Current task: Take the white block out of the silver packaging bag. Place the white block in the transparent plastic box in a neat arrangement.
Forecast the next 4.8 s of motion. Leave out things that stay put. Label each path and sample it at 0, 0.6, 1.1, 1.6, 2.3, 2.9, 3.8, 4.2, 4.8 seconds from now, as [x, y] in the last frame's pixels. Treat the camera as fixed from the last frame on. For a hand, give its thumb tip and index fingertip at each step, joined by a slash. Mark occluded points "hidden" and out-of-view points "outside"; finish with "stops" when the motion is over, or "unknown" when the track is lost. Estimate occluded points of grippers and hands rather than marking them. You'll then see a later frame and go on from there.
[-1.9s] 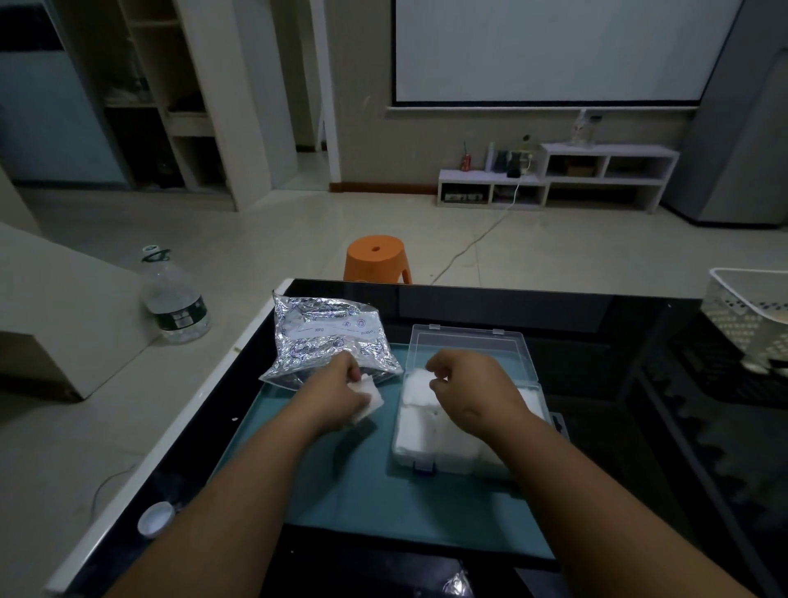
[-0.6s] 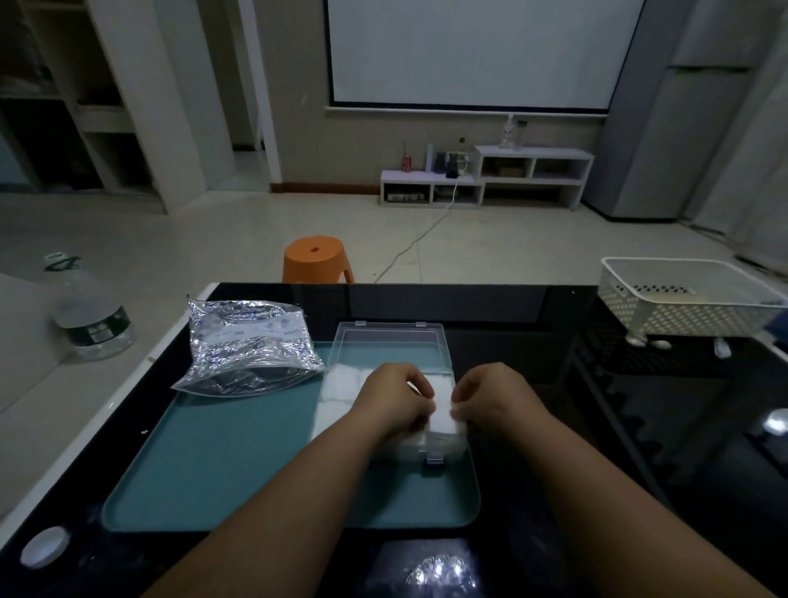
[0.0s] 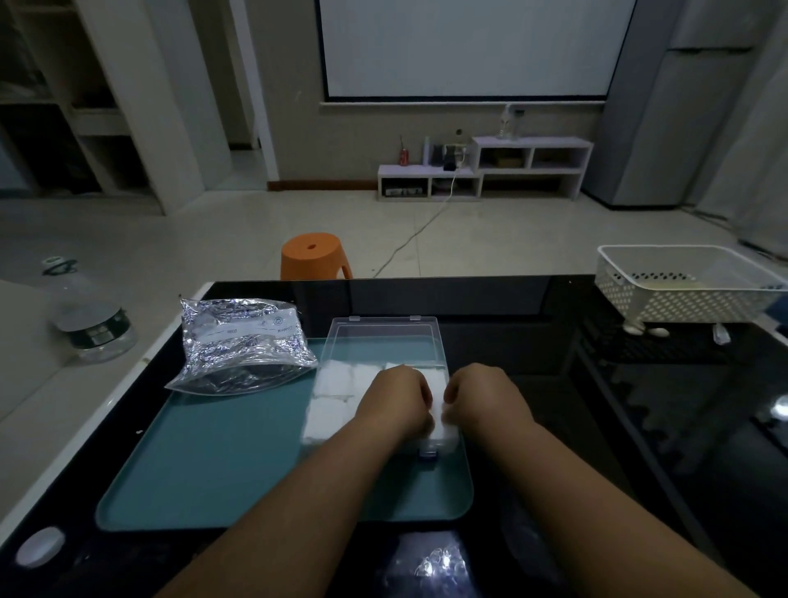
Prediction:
white block: [438, 419] [435, 422] [421, 426] [421, 426] [421, 426] [421, 426] [421, 426] [421, 426] hidden
transparent plastic box with hinged lid: [379, 397] [379, 397] [382, 400] [348, 399] [335, 399] [333, 389] [335, 379] stops
left hand: [424, 413]/[430, 400] [420, 407]/[424, 407] [312, 368]/[328, 339] [284, 372]/[288, 369] [272, 358]/[280, 352] [271, 360]/[276, 355] [272, 402]/[294, 357] [297, 395]/[292, 357] [320, 427]/[295, 366]
right hand: [445, 412]/[446, 400] [453, 412]/[447, 404] [434, 362]/[437, 347] [408, 366]/[398, 354] [401, 352]/[392, 343] [389, 354]/[393, 352] [383, 395]/[393, 356] [372, 396]/[399, 351] [345, 424]/[385, 372]

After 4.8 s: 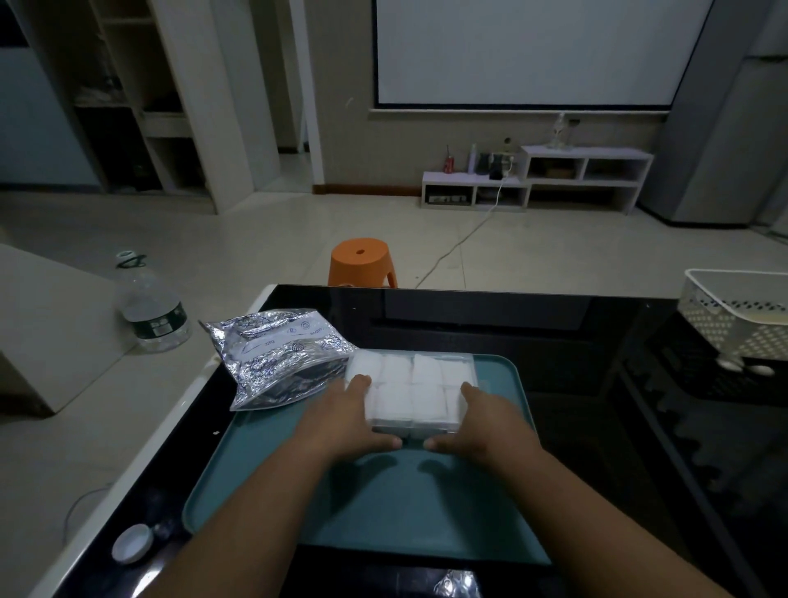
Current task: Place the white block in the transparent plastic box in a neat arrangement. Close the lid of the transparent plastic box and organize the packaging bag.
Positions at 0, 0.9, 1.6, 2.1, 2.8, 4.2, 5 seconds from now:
transparent plastic box with hinged lid: [411, 392] [412, 394] [413, 394] [416, 391] [458, 384] [447, 393] [447, 393]
silver foil packaging bag: [278, 356] [278, 356] [278, 356] [278, 356] [281, 353] [405, 350] [405, 344]
left hand: [398, 446]/[368, 378] [382, 423]/[366, 371] [365, 379]/[363, 367] [346, 408]/[351, 407] [313, 398]/[315, 380] [405, 351]/[408, 340] [367, 328]/[372, 329]
right hand: [426, 446]/[462, 392] [446, 427]/[466, 382] [458, 411]/[455, 387] [415, 410]/[407, 386] [431, 394]/[429, 382] [424, 350]/[421, 343] [442, 330]/[438, 335]

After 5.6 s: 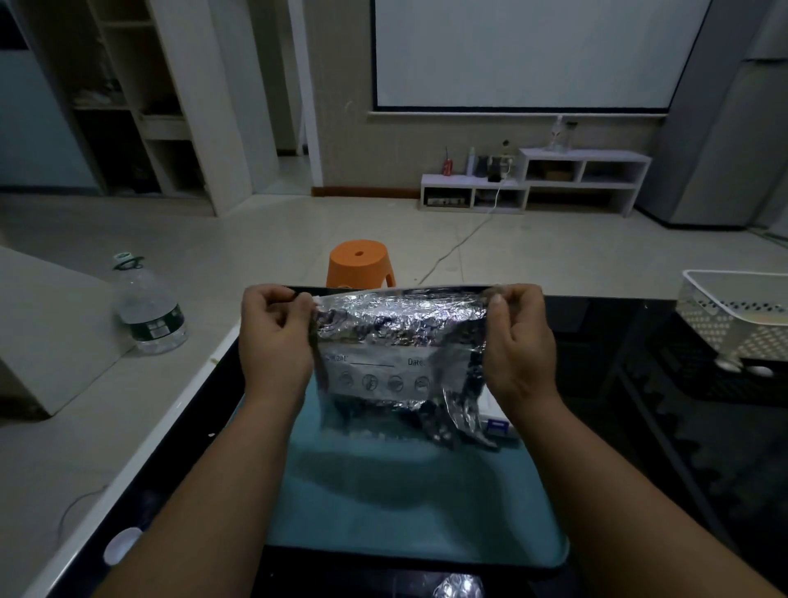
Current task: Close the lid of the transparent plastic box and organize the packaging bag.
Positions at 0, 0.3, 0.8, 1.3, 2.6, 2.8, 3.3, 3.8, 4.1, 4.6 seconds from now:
silver foil packaging bag: [401, 365] [404, 377] [408, 384] [391, 326] [369, 317] [356, 335] [320, 357] [302, 374] stops
left hand: [305, 293]/[294, 294] [312, 299]/[312, 295] [307, 303]/[309, 303] [330, 328]/[331, 314] [321, 366]/[320, 317] [304, 366]/[306, 323] [277, 379]/[261, 379] [246, 409]/[255, 382] [293, 392]/[294, 392] [292, 384]/[300, 374]
right hand: [497, 293]/[494, 298] [498, 297]/[492, 302] [495, 300]/[489, 309] [461, 317]/[488, 320] [455, 347]/[456, 338] [435, 337]/[436, 333] [384, 364]/[383, 360] [359, 409]/[353, 387] [348, 414]/[343, 407] [363, 406]/[354, 404]

